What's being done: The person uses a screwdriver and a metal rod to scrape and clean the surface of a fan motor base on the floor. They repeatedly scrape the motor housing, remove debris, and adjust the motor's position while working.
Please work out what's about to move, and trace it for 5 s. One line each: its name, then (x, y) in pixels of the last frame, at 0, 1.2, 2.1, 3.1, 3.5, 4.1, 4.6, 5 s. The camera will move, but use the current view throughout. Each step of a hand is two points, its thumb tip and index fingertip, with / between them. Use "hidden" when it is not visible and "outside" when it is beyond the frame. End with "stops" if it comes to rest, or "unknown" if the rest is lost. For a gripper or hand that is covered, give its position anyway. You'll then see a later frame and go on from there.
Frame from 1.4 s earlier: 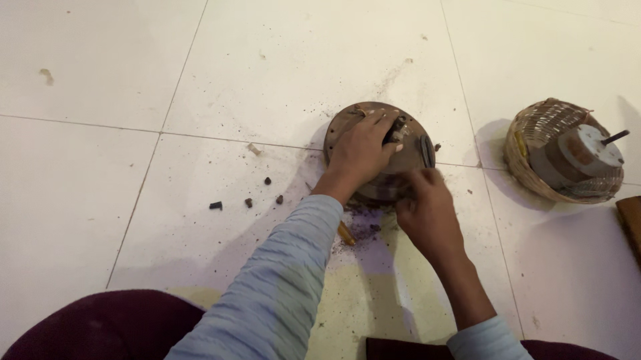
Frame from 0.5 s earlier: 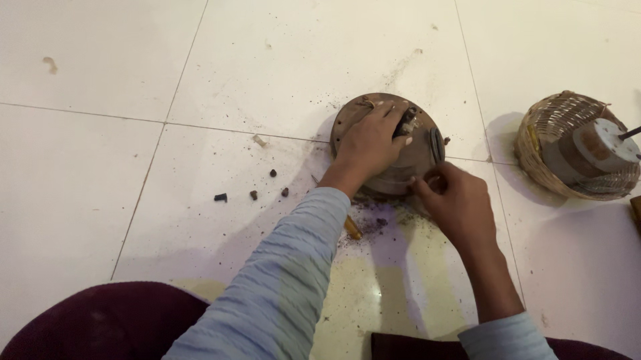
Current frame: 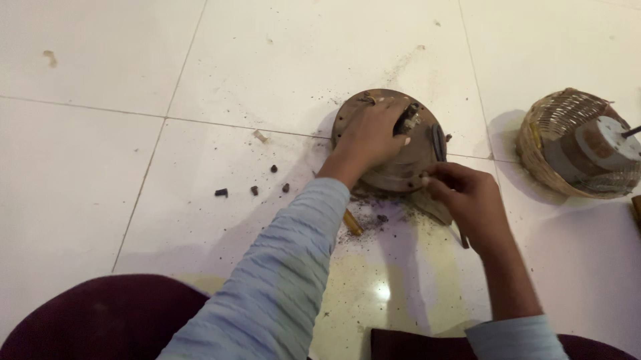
yellow-handled screwdriver: (349, 218) (349, 218) (345, 232) (349, 237) stops
brown sandpaper piece: (433, 205) (433, 205) (433, 205) (430, 200) (416, 177) (394, 157) stops
left hand: (405, 138)/(405, 100) (348, 128)/(356, 148) (323, 172)/(320, 173) (358, 145)/(378, 154) (366, 152)/(381, 152) (383, 163)/(382, 167) (382, 166)/(377, 159) (382, 166)/(381, 160)
right hand: (429, 185)/(429, 175) (372, 191)/(373, 207) (350, 229)/(358, 230) (440, 199)/(441, 202) (438, 167)/(417, 162) (390, 173)/(385, 141) stops

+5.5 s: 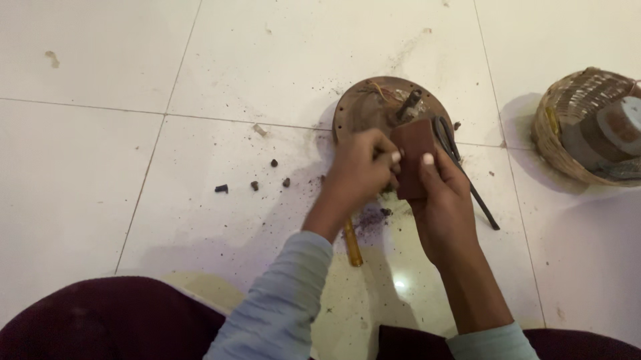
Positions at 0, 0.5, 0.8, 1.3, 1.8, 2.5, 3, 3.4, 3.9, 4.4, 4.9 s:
brown sandpaper piece: (414, 158) (425, 156) (417, 155) (419, 157) (436, 165) (431, 162) (415, 161) (400, 185) (428, 165) (411, 165) (448, 163)
small rusty screw: hidden hidden hidden (416, 152) (424, 151) hidden hidden hidden hidden (279, 180) (279, 180)
left hand: (393, 152)/(394, 155) (400, 158)/(398, 161) (394, 158)/(391, 161) (406, 155)/(408, 158) (409, 155)/(420, 158) (412, 160)/(415, 169) (400, 166)/(403, 171) (340, 142)/(342, 139) (296, 164)/(285, 165) (352, 156)/(347, 169) (364, 157)/(340, 144)
right hand: (423, 158)/(404, 140) (425, 156)/(409, 148) (418, 158)/(404, 144) (420, 158)/(404, 154) (454, 161)/(430, 144) (420, 162)/(423, 158) (416, 179)/(405, 143) (400, 199)/(385, 169) (431, 172)/(420, 166) (409, 189)/(398, 156) (445, 189)/(434, 156)

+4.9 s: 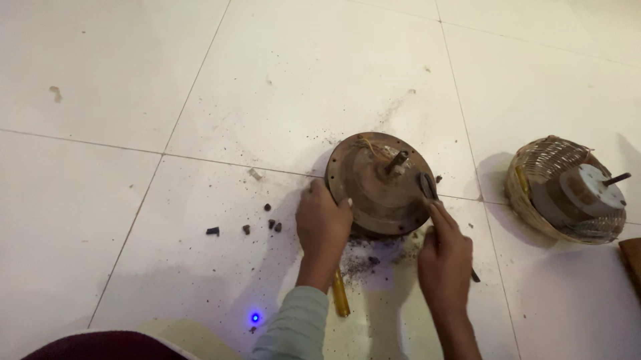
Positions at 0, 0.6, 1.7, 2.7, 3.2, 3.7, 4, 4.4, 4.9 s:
black metal rod with looped handle: (438, 210) (461, 236) (473, 263) stops
brown sandpaper piece: (431, 211) (465, 224) (406, 229) (468, 236) (466, 231) (449, 228) (425, 208) (410, 223) (418, 214)
left hand: (352, 200)/(329, 186) (407, 164)/(396, 154) (395, 173)/(389, 148) (413, 262)/(411, 243) (422, 264)/(415, 249) (392, 271)/(394, 224) (384, 278)/(393, 226) (381, 281)/(398, 230) (376, 278)/(395, 230)
right hand: (428, 236)/(418, 202) (454, 238)/(462, 215) (414, 253)/(412, 223) (464, 241)/(458, 233) (464, 238)/(457, 229) (446, 239)/(441, 229) (427, 227)/(426, 202) (423, 245)/(415, 217) (421, 249)/(415, 215)

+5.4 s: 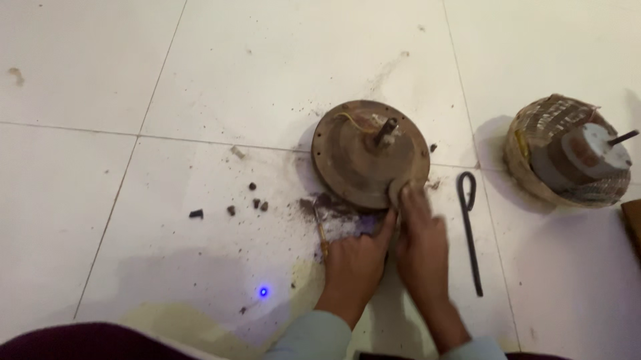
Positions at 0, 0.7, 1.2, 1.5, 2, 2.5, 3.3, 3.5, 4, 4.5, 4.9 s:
brown sandpaper piece: (402, 193) (415, 173) (403, 191) (413, 187) (416, 189) (416, 190) (449, 199) (450, 191) (425, 180) (432, 189) (428, 180)
left hand: (372, 249)/(393, 203) (369, 247)/(390, 200) (393, 259)/(385, 198) (389, 261)/(379, 199) (388, 259)/(378, 198) (382, 261)/(370, 202) (353, 250)/(359, 197) (345, 247)/(358, 195) (379, 249)/(384, 200) (358, 262)/(383, 205) (359, 262)/(383, 205)
right hand: (416, 219)/(413, 186) (420, 207)/(413, 175) (416, 214)/(410, 180) (416, 214)/(408, 178) (412, 219)/(406, 188) (411, 229)/(403, 190) (441, 207)/(441, 189) (444, 197)/(445, 178) (430, 203)/(424, 176) (447, 205)/(430, 170) (437, 197)/(422, 165)

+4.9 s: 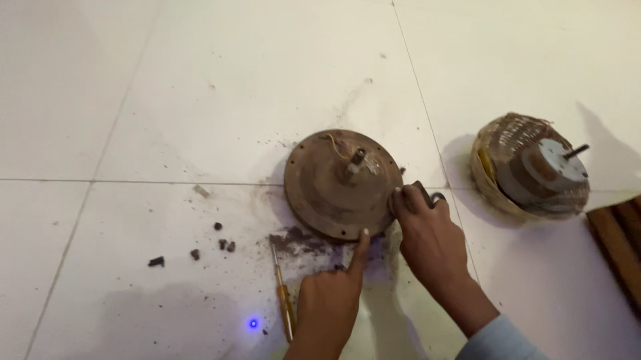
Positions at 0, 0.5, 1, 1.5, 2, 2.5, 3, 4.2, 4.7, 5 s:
brown sandpaper piece: (403, 201) (406, 199) (404, 197) (404, 192) (405, 206) (408, 201) (407, 222) (385, 244) (379, 287) (435, 233)
left hand: (341, 291)/(360, 230) (338, 291)/(356, 230) (332, 291)/(350, 229) (328, 288)/(349, 226) (325, 288)/(345, 226) (326, 280)/(343, 220) (326, 284)/(344, 221) (333, 278)/(350, 219) (340, 278)/(349, 217) (326, 232)/(322, 215)
right hand: (412, 217)/(395, 186) (411, 210)/(403, 185) (411, 210)/(407, 192) (412, 206)/(406, 187) (412, 208)/(411, 195) (414, 215)/(403, 195) (411, 229)/(401, 207) (393, 268)/(368, 225) (413, 283)/(401, 249) (437, 243)/(433, 221)

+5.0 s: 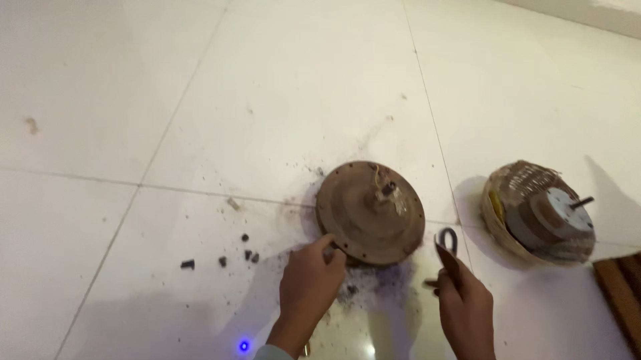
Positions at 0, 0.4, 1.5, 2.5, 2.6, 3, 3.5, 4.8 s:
black metal rod with looped handle: (448, 245) (448, 245) (448, 245) (467, 273) (519, 251) (515, 209) (491, 204) (454, 221)
brown sandpaper piece: (447, 264) (420, 266) (429, 270) (417, 273) stops
left hand: (339, 254)/(335, 238) (305, 241)/(304, 243) (358, 240)/(335, 198) (381, 203)/(374, 181) (389, 204)/(372, 181) (389, 191)/(374, 178) stops
right hand: (444, 276)/(442, 254) (417, 261)/(416, 238) (403, 240)/(420, 227) (464, 230)/(464, 231) (534, 203)/(534, 211) (602, 185)/(542, 219) (539, 198)/(518, 230) (531, 200)/(514, 234)

